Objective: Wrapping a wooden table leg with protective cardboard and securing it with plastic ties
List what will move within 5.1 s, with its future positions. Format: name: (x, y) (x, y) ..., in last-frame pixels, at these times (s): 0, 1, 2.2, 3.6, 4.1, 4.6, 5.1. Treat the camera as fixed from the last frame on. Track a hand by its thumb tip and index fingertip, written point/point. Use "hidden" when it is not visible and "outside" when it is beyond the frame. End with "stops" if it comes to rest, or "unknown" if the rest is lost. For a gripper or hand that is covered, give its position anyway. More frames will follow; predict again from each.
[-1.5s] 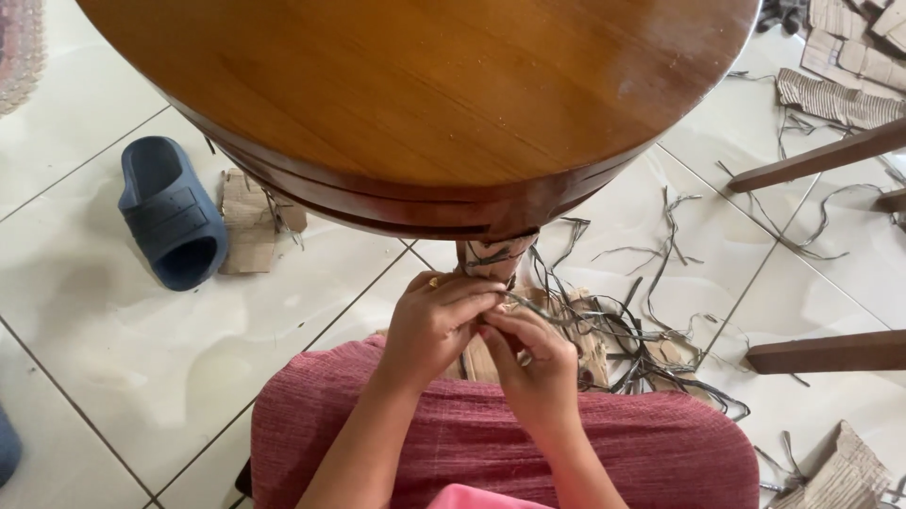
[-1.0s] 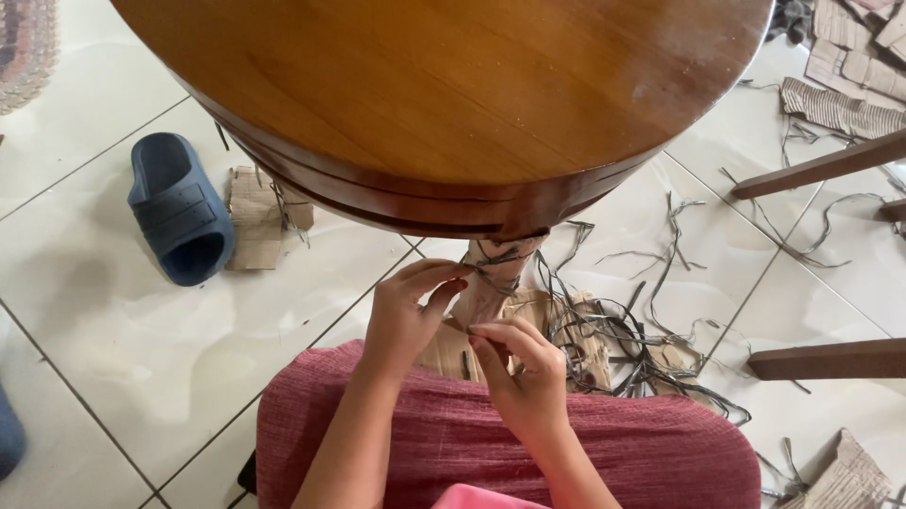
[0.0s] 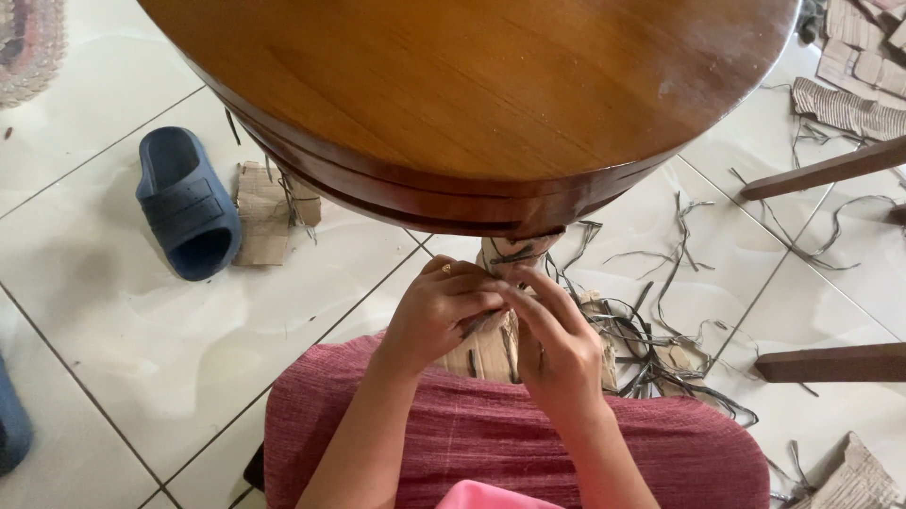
dark plastic tie: (503, 290) (518, 293) (515, 277) (526, 291) (522, 278) stops
left hand: (508, 315)/(503, 302) (517, 302)/(525, 315) (492, 289)/(512, 275) (536, 285)/(549, 280) (530, 300)/(532, 271) (531, 314)/(527, 265) (536, 278)/(515, 266)
right hand: (529, 307)/(503, 284) (540, 305)/(527, 294) (549, 238)/(535, 256) (550, 283)/(545, 284) (543, 293)/(540, 277) (537, 278)/(531, 274) (541, 277)/(534, 282)

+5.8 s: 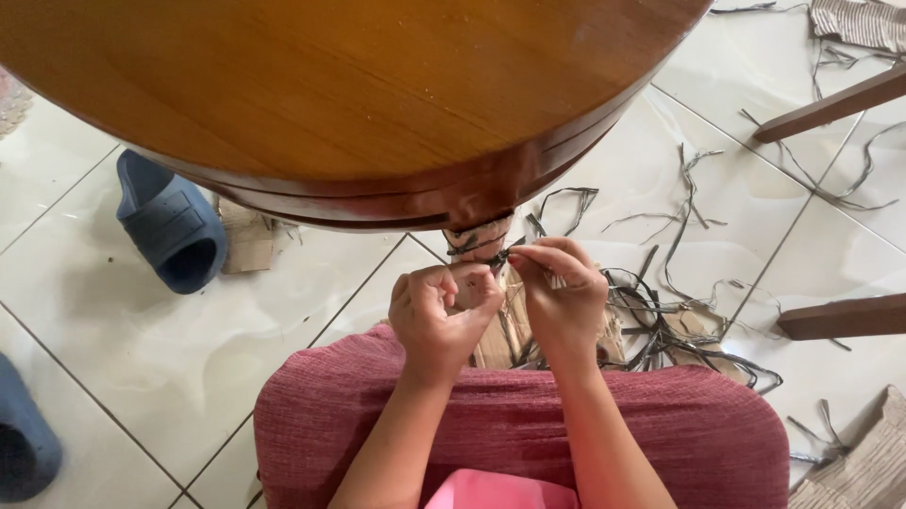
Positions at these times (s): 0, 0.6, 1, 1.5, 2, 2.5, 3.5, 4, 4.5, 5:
dark plastic tie: hidden hidden (550, 325) (549, 317) (538, 281) (515, 277) (506, 275) (499, 290) (492, 306) (492, 299)
left hand: (477, 273)/(454, 294) (502, 317)/(507, 332) (508, 390)/(509, 393) (509, 393)/(504, 397) (512, 382)/(507, 382) (441, 335)/(436, 345) (456, 304)/(455, 305) (485, 307)/(500, 295) (492, 300)/(504, 302) (489, 306)/(496, 312)
right hand: (506, 255)/(510, 251) (580, 305)/(583, 286) (558, 315)/(563, 330) (562, 305)/(563, 301) (547, 293)/(552, 283) (509, 300)/(514, 297) (519, 287)/(518, 281) (497, 313)/(497, 307) (507, 292)/(495, 288) (496, 289)/(498, 283)

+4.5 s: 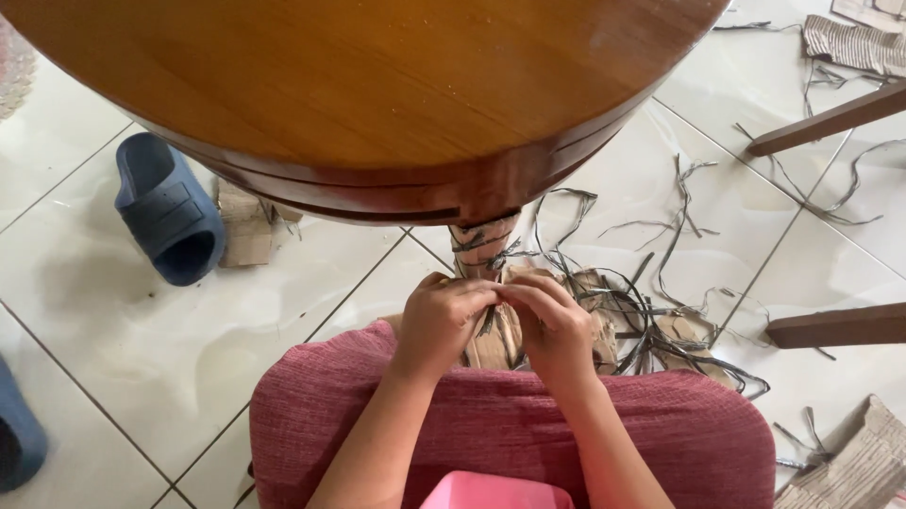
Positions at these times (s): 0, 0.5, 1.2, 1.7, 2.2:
dark plastic tie: (493, 305) (492, 299) (500, 302) (501, 277) (516, 266)
left hand: (492, 300)/(504, 303) (489, 306)/(496, 311) (496, 307)/(497, 316) (486, 300)/(487, 315) (519, 281)/(505, 266)
right hand: (508, 292)/(497, 287) (496, 289)/(499, 283) (511, 277)/(501, 286) (509, 244)/(504, 246) (525, 266)/(519, 274)

